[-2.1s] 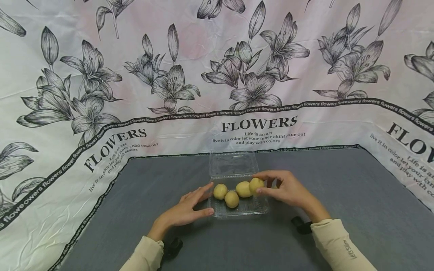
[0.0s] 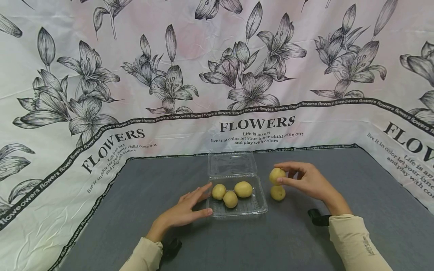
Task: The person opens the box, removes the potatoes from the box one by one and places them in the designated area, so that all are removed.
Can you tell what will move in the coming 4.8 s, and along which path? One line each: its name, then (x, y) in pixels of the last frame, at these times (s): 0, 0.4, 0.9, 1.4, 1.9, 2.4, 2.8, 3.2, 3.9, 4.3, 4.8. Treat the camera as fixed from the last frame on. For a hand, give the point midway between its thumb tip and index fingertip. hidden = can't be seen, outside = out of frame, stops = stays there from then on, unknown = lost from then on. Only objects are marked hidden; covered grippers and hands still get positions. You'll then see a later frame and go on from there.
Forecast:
small yellow potato: (277, 176) (281, 175) (284, 175) (289, 178) (292, 183) (293, 188) (293, 190) (292, 190) (291, 189) (290, 188) (288, 186)
right hand: (279, 173) (282, 172) (285, 172) (289, 173) (293, 177) (293, 182) stops

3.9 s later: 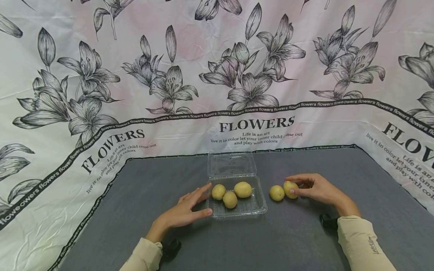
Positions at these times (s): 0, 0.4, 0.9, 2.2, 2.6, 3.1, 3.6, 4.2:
right hand: (291, 184) (290, 184) (290, 184) (291, 182) (293, 177) (288, 171) (279, 173) (269, 176)

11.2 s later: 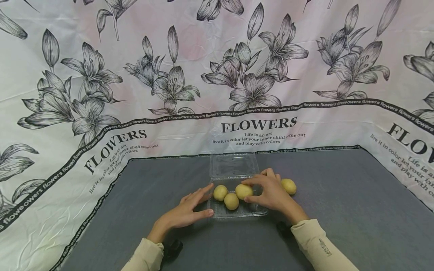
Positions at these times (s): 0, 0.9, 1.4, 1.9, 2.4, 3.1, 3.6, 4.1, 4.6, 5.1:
oval pale yellow potato: (244, 192) (246, 191) (247, 189) (250, 187) (256, 182) (270, 174) (279, 171) (288, 169) (293, 169) (298, 170)
right hand: (246, 191) (248, 190) (249, 190) (252, 187) (258, 183) (273, 174) (281, 170) (289, 168) (294, 169) (299, 169)

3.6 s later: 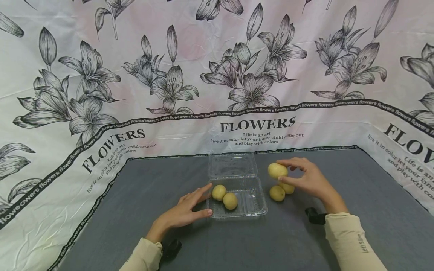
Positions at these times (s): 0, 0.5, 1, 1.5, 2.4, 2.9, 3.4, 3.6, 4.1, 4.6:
oval pale yellow potato: (278, 171) (287, 169) (292, 169) (296, 170) (302, 174) (302, 180) (302, 183) stops
right hand: (280, 170) (288, 168) (293, 169) (297, 169) (304, 172) (304, 177) (303, 180) stops

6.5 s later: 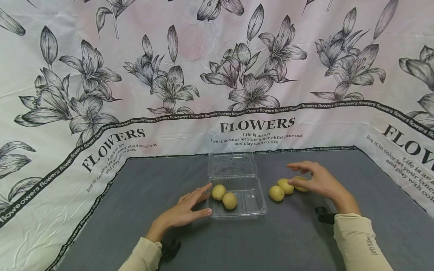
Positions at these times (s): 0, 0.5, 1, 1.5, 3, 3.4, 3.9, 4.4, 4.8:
right hand: (290, 173) (279, 175) (270, 177) (259, 181) (238, 195) (237, 195) (236, 194) (233, 195) (229, 197)

